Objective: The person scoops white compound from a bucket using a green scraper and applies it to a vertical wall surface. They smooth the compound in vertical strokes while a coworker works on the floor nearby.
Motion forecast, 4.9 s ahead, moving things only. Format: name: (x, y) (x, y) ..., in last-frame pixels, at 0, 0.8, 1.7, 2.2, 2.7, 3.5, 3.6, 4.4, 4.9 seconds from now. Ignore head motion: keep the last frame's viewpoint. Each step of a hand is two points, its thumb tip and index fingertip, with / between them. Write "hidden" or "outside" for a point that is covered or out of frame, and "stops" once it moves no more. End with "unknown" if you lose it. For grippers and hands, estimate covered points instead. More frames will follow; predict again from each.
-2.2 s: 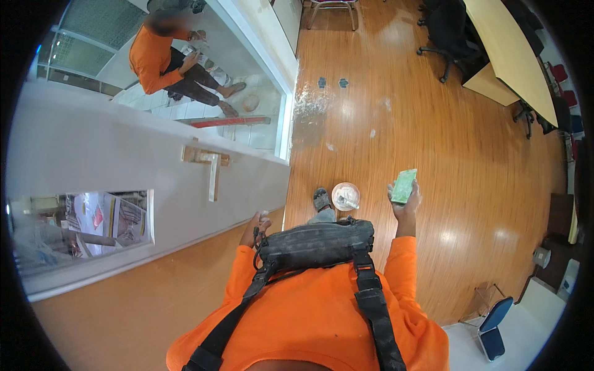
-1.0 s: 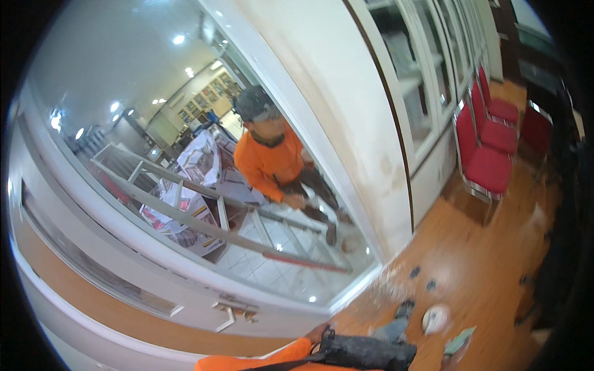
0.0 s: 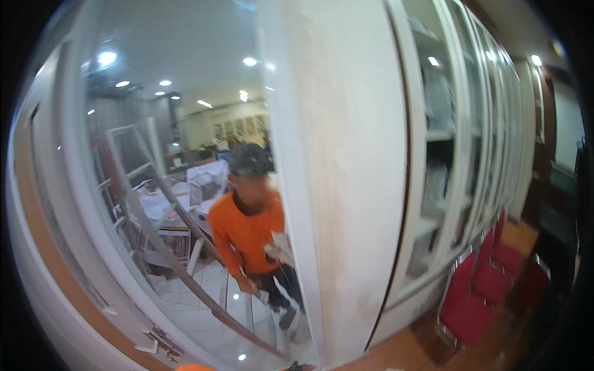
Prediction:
green plastic scraper: hidden outside outside outside outside (363, 359) (362, 363) (358, 367) (349, 370)
metal putty knife: outside outside outside outside outside outside (401, 369) (382, 369) outside
left hand: (340, 361)/(340, 358) outside outside outside outside (355, 363)/(356, 358) (355, 364)/(357, 360) (351, 368)/(354, 363) (343, 370)/(344, 366)
right hand: (385, 341)/(378, 339) outside outside outside outside outside outside outside/(390, 370) outside

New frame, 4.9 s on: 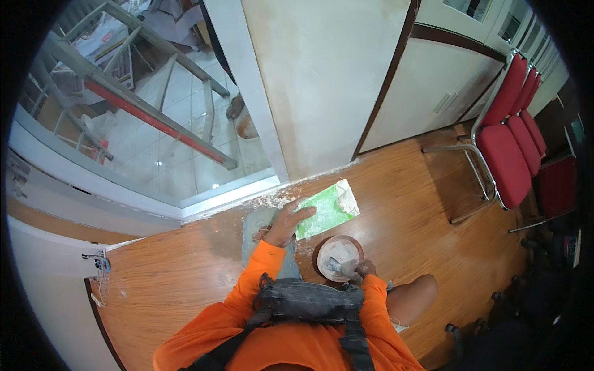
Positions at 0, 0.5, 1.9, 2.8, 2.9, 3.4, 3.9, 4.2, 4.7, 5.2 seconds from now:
green plastic scraper: (326, 210) (372, 177) hidden hidden hidden hidden hidden hidden hidden hidden
left hand: (312, 208)/(316, 199) (346, 181)/(351, 171) unknown
right hand: (351, 267)/(357, 265) (390, 223)/(381, 153) unknown

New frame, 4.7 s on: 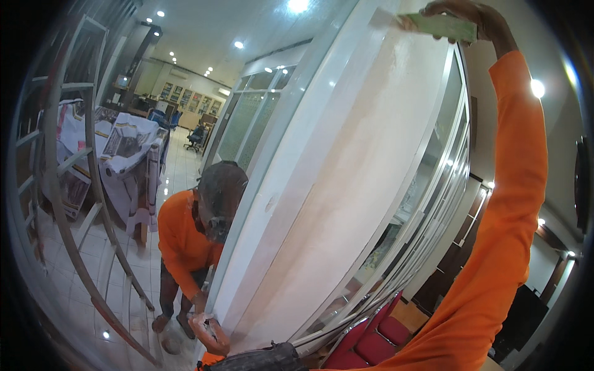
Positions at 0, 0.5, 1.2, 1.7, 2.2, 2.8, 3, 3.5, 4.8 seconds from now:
green plastic scraper: (438, 26) outside outside (440, 2) outside (452, 2) outside (440, 12) (439, 9)
left hand: (212, 322)/(209, 319) (213, 322)/(208, 319) (217, 325)/(211, 319) (220, 330)/(214, 325) (222, 324)/(216, 320) (223, 327)/(213, 320) (223, 326)/(214, 320) (230, 333)/(220, 328) (227, 331)/(218, 326)
right hand: (432, 10)/(429, 17) outside outside outside outside outside outside outside outside

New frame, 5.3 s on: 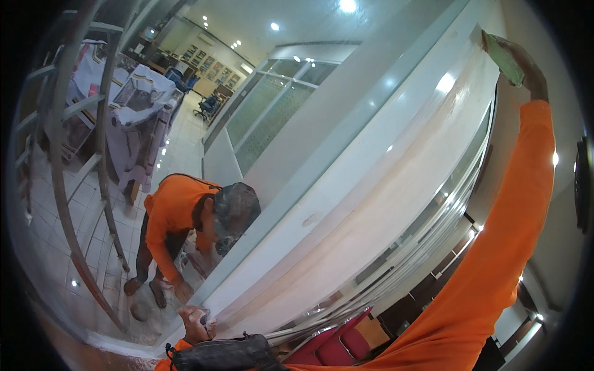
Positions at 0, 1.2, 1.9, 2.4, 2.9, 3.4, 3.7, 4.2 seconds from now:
green plastic scraper: (503, 58) (499, 57) (493, 73) (503, 67) (481, 107) (499, 61) (508, 78) (482, 118)
right hand: (495, 38)/(491, 41) (499, 41)/(495, 43) (490, 64)/(487, 58) (504, 51)/(496, 51) (481, 88)/(475, 85) (493, 49)/(489, 48) (503, 61)/(498, 60) (484, 102)/(477, 98)

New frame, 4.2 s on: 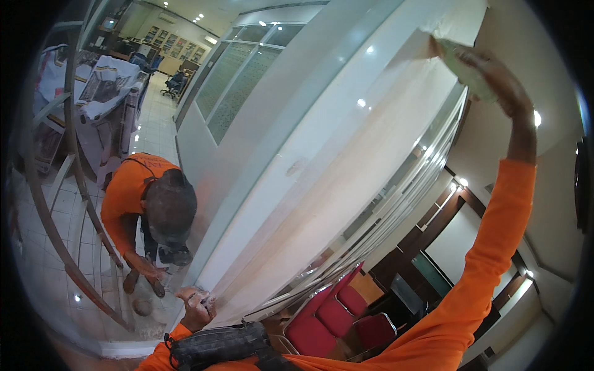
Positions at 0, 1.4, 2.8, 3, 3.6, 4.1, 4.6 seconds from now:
green plastic scraper: (462, 68) (476, 48) (452, 40) (412, 34) (449, 62) (447, 65) hidden
left hand: (211, 300)/(203, 296) (207, 302)/(196, 299) (195, 295)/(186, 289) (185, 297)/(174, 293) (195, 298)/(184, 293) (186, 304)/(173, 301) (192, 310)/(179, 305)
right hand: (464, 52)/(456, 49) (465, 30)/(457, 30) (439, 49)/(444, 37) (421, 49)/(416, 28) (448, 30)/(435, 33) (445, 49)/(433, 44) (418, 51)/(420, 41)

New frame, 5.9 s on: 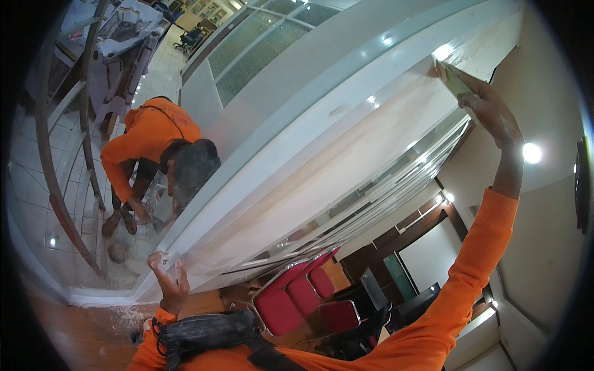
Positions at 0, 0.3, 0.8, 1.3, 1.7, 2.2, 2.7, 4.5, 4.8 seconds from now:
green plastic scraper: (457, 85) (490, 74) (452, 68) (482, 75) (477, 78) (488, 64) (470, 91) (421, 107) (458, 90)
left hand: (180, 266)/(168, 258) (187, 270)/(178, 261) (198, 269)/(193, 262) (186, 267)/(181, 260) (190, 266)/(186, 258) (177, 264)/(171, 258) (183, 268)/(179, 259) (186, 270)/(183, 263) (190, 270)/(187, 264)
right hand: (472, 92)/(469, 71) (490, 73)/(485, 59) (445, 89)/(455, 64) (483, 89)/(476, 65) (466, 94)/(466, 68) (493, 73)/(488, 53) (469, 110)/(465, 84) (430, 129)/(421, 92) (459, 103)/(453, 72)

